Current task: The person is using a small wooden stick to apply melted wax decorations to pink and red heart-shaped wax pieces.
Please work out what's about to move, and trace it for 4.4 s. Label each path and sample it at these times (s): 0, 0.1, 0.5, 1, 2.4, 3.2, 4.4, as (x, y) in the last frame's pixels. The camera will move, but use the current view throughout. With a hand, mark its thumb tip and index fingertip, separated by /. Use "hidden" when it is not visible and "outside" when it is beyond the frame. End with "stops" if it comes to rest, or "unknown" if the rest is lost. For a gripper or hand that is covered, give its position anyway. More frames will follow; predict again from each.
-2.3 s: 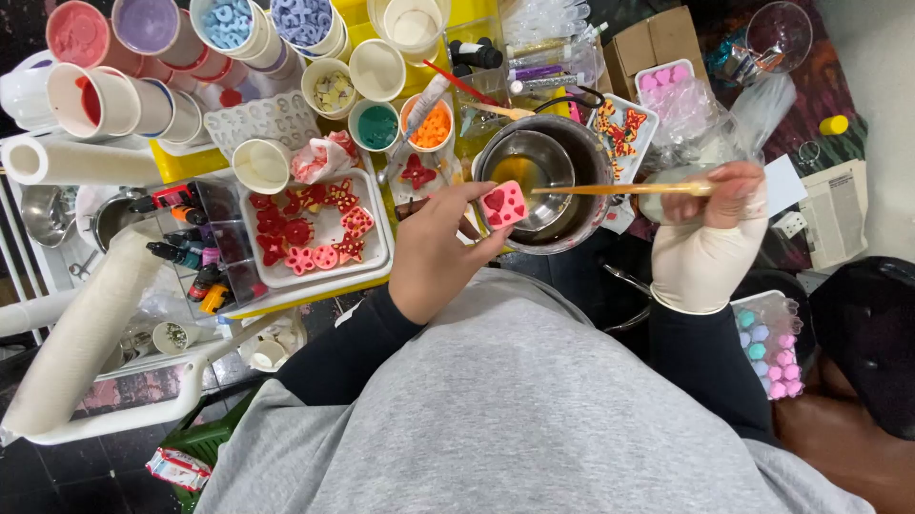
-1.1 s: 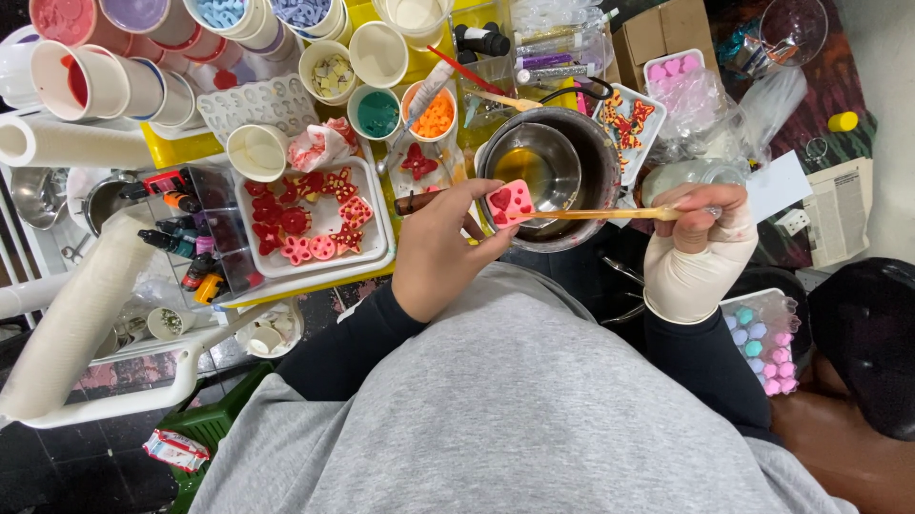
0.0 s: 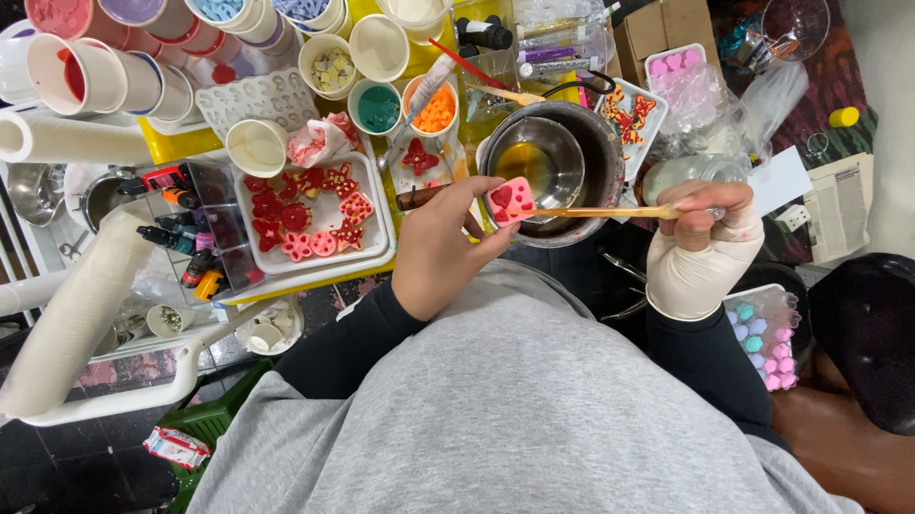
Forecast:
thin wax-coated dropper stick: (618, 213) (618, 213) (637, 212) (631, 196) (640, 204) (628, 209) (620, 218)
right hand: (697, 226)/(684, 213) (697, 226)/(685, 213) (733, 224)/(714, 214) (722, 211)/(709, 200) (729, 218)/(715, 208) (711, 220)/(700, 211) (707, 229)/(694, 219)

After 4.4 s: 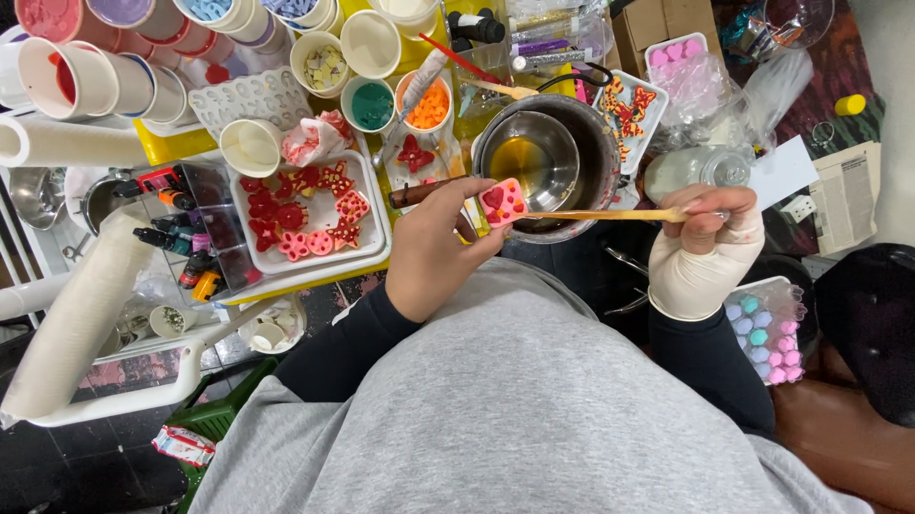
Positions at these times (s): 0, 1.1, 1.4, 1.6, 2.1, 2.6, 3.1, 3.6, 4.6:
right hand: (705, 226)/(691, 216) (707, 227)/(694, 213) (699, 226)/(689, 214) (699, 225)/(691, 212) (698, 227)/(689, 212) (706, 224)/(695, 211) (697, 218)/(687, 206) (693, 216)/(686, 199) (685, 217)/(679, 205)

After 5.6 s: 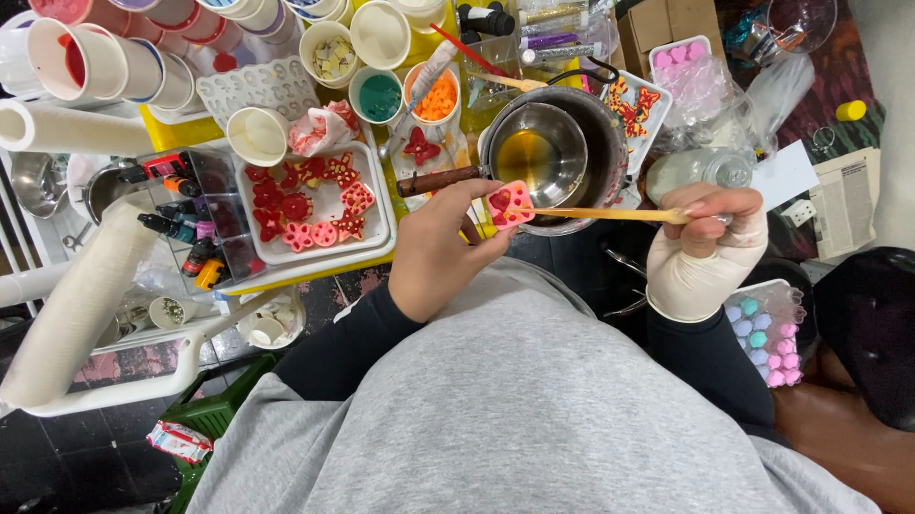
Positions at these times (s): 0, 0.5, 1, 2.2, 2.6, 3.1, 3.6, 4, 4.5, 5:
pink square wax piece with red hearts: (509, 204) (511, 206) (512, 207) (512, 209) (512, 209) (512, 209) (478, 203) (472, 199) (480, 204) (474, 208)
thin wax-coated dropper stick: (622, 214) (614, 211) (615, 211) (615, 210) (615, 210) (616, 212) (615, 174) (606, 183) (584, 187) (597, 178)
left hand: (510, 232)/(496, 185) (514, 234)/(500, 186) (514, 235)/(497, 185) (513, 236)/(502, 188) (513, 237)/(499, 187) (512, 237)/(498, 187) (483, 233)/(462, 184) (477, 226)/(452, 180) (485, 230)/(464, 182) (478, 236)/(459, 190)
right hand: (708, 233)/(694, 216) (693, 229)/(685, 213) (690, 231)/(684, 212) (691, 227)/(690, 211) (691, 225)/(690, 210) (694, 226)/(690, 211) (671, 169)/(677, 169) (631, 196)/(657, 183) (609, 212)/(616, 195) (628, 192)/(633, 171)

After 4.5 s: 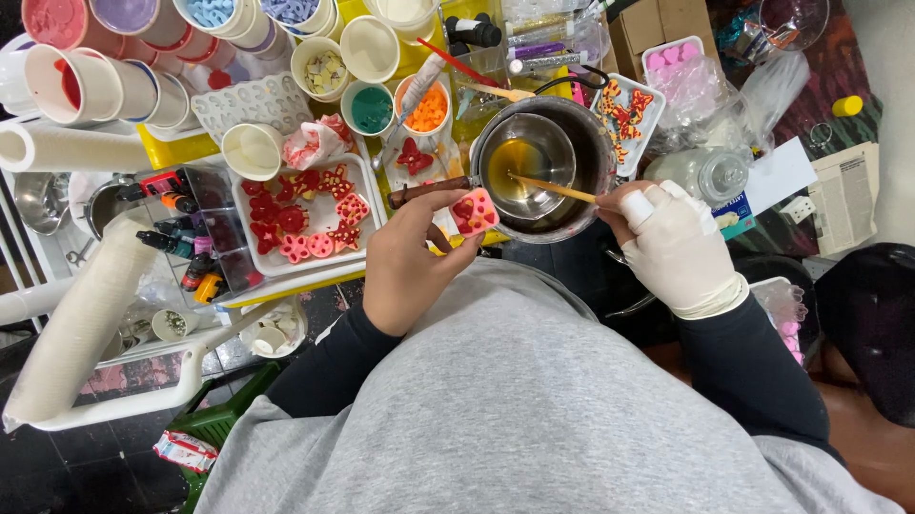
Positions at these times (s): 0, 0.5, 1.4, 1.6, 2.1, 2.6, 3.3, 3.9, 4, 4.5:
pink square wax piece with red hearts: (473, 213) (467, 218) (464, 218) (464, 218) (469, 220) (470, 220) (412, 226) stops
thin wax-coated dropper stick: (575, 194) (587, 184) (587, 180) (590, 181) (590, 191) (590, 175) (588, 178) (580, 190) (580, 194) (536, 205)
left hand: (479, 239)/(457, 192) (472, 244)/(452, 200) (473, 243)/(449, 197) (472, 244)/(450, 198) (474, 243)/(450, 198) (478, 246)/(452, 200) (419, 242)/(403, 217) (425, 250)/(407, 222) (443, 263)/(440, 254) (536, 233)/(552, 246)
right hand: (600, 217)/(606, 201) (618, 197)/(622, 177) (629, 189)/(624, 181) (636, 196)/(632, 189) (645, 205)/(632, 200) (631, 190)/(633, 179) (629, 192)/(639, 178) (619, 209)/(633, 198) (605, 218)/(620, 211) (546, 256)/(550, 251)

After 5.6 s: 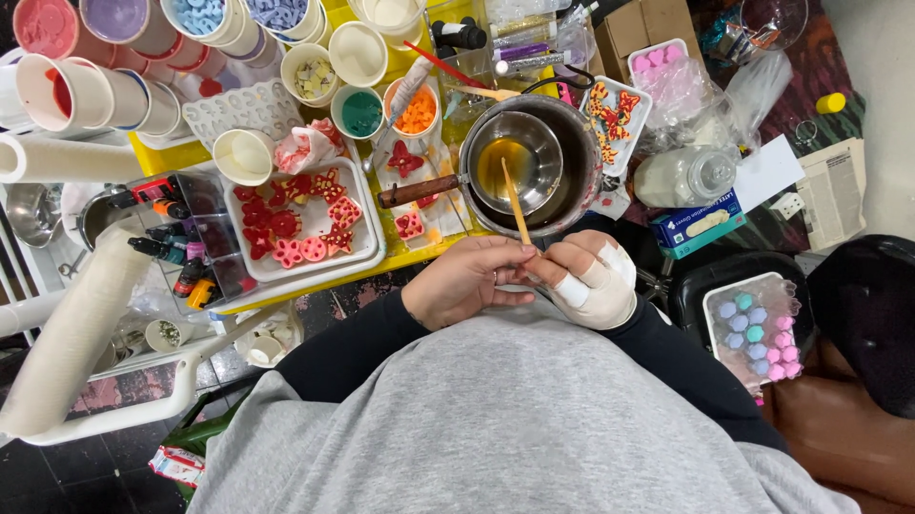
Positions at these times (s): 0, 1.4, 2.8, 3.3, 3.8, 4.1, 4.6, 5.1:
thin wax-coated dropper stick: (518, 214) (523, 219) (525, 228) (528, 240) (528, 255) (528, 257) (529, 264) (532, 266)
left hand: (527, 246)/(538, 257) (522, 229)/(537, 244) (521, 216)/(535, 229) (518, 210)/(534, 221) (513, 204)/(527, 218) (513, 198)/(528, 212) (509, 192)/(523, 202) (506, 186)/(519, 196)
right hand: (534, 268)/(529, 260) (525, 277)/(523, 271) (519, 304)/(535, 277) (526, 311)/(534, 289) (527, 323)/(532, 303) (526, 326)/(531, 307) (526, 333)/(531, 316) (526, 337)/(532, 319)

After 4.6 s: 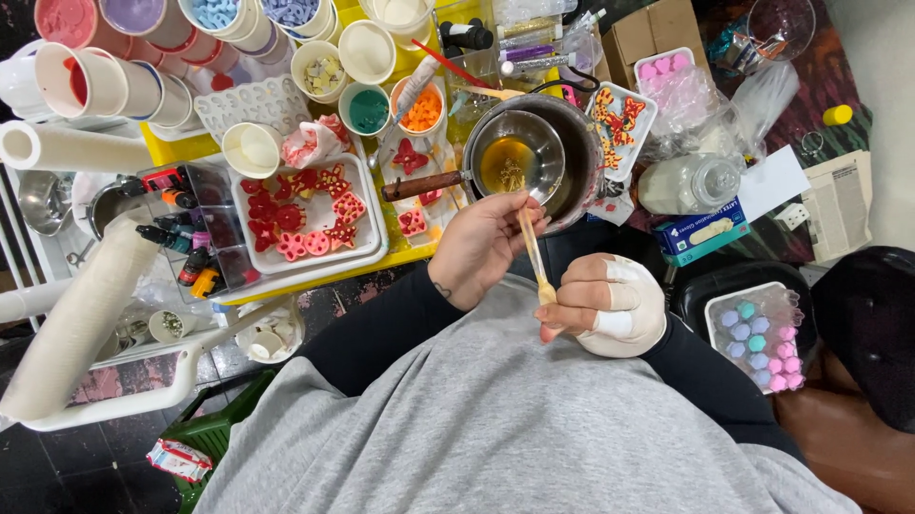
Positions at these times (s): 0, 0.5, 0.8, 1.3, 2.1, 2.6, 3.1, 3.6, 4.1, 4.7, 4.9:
thin wax-coated dropper stick: (536, 261) (538, 264) (546, 246) (583, 240) (602, 205) (609, 215) (610, 176) (592, 193) (591, 172) (588, 186) (589, 186)
left hand: (517, 190)/(531, 200) (514, 184)/(527, 194) (518, 191)/(546, 204) (549, 219)/(572, 219) (498, 236)/(526, 236) (481, 240)/(495, 227) (448, 195)/(448, 162) (439, 187)/(454, 170) stops
right hand: (532, 329)/(538, 312) (531, 334)/(538, 316) (535, 316)/(546, 292) (572, 266)/(600, 239) (626, 205)/(639, 217) (622, 241)/(645, 227) (619, 192)/(630, 177) (594, 191)/(609, 174) (610, 178)/(612, 171) (595, 199)/(601, 192) (591, 201)/(598, 195)

